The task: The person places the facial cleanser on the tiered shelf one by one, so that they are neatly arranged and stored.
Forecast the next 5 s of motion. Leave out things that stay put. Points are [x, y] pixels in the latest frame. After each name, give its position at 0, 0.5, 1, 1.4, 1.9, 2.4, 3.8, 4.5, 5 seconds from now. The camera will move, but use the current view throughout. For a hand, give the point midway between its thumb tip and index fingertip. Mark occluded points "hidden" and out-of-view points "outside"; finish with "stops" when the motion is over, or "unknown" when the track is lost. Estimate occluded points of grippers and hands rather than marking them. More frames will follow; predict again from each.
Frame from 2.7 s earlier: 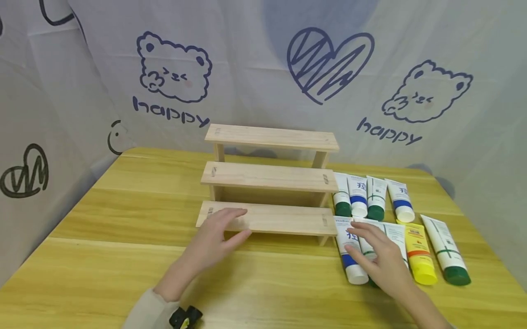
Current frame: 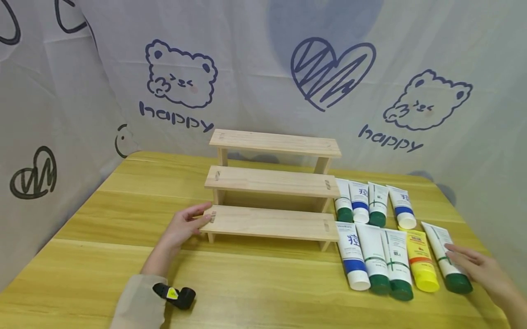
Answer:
white tube with green cap: [445, 257] [445, 253] [446, 250] [447, 238] [438, 223] [422, 207] [355, 161] [317, 141] [301, 122]

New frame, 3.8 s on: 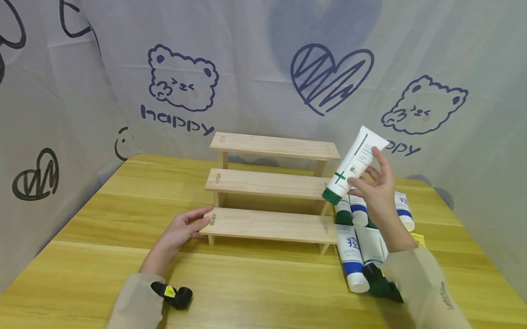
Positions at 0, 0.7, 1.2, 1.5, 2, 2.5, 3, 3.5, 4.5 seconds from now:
white tube with green cap: [354, 164] [318, 144] [302, 126] [292, 115] [278, 113] [276, 111] [260, 108] [242, 106] [241, 106]
right hand: [354, 162] [318, 144] [302, 129] [291, 118] [280, 113] [275, 131] [261, 131] [246, 130] [268, 154]

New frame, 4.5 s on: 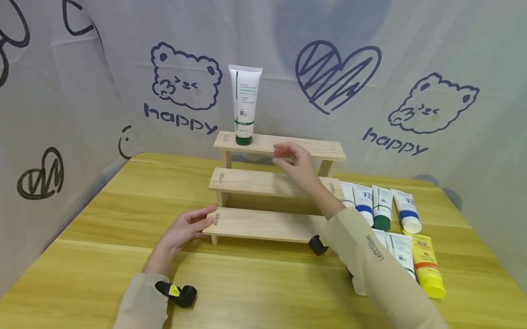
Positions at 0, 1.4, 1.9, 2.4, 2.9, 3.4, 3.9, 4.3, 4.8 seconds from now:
yellow cleanser tube: [427, 265] [427, 265] [427, 265] [427, 265] [427, 265] [427, 265] [427, 265] [440, 267] [440, 267]
right hand: [272, 154] [343, 190] [369, 204] [391, 221] [412, 236] [416, 246] [412, 253] stops

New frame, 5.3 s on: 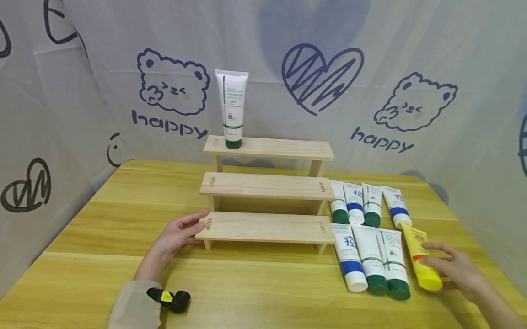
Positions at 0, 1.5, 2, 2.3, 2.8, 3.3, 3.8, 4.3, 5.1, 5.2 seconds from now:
yellow cleanser tube: [421, 257] [407, 211] [392, 198] [385, 190] [372, 174] [354, 156] [336, 140] [318, 125] [290, 116] [285, 116]
right hand: [407, 247] [395, 202] [386, 190] [379, 184] [367, 171] [349, 157] [331, 144] [314, 130] [287, 124] [286, 123]

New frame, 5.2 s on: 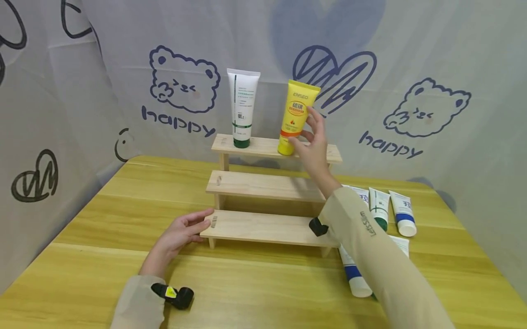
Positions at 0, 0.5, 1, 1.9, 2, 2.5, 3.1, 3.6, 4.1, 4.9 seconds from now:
yellow cleanser tube: [296, 117] [278, 116] stops
right hand: [295, 124] [283, 122] [280, 125] [310, 145] [312, 148] [322, 166] [337, 189] [349, 207] [364, 217] [395, 245]

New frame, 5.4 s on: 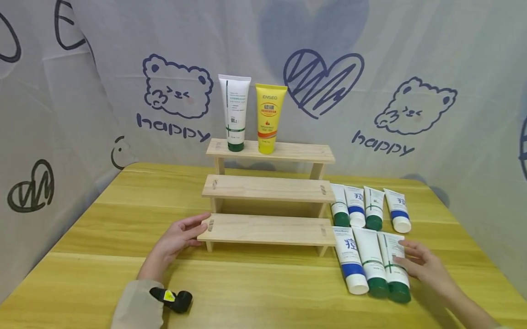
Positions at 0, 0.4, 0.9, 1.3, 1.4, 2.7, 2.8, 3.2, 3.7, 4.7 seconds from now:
white tube with green cap: [395, 266] [395, 266] [395, 266] [398, 265] [399, 265] [402, 222] [399, 218] [387, 200] [377, 178] [362, 133]
right hand: [387, 245] [380, 247] [381, 249] [383, 250] [388, 249] [391, 211] [390, 207] [380, 189] [375, 167] [359, 131]

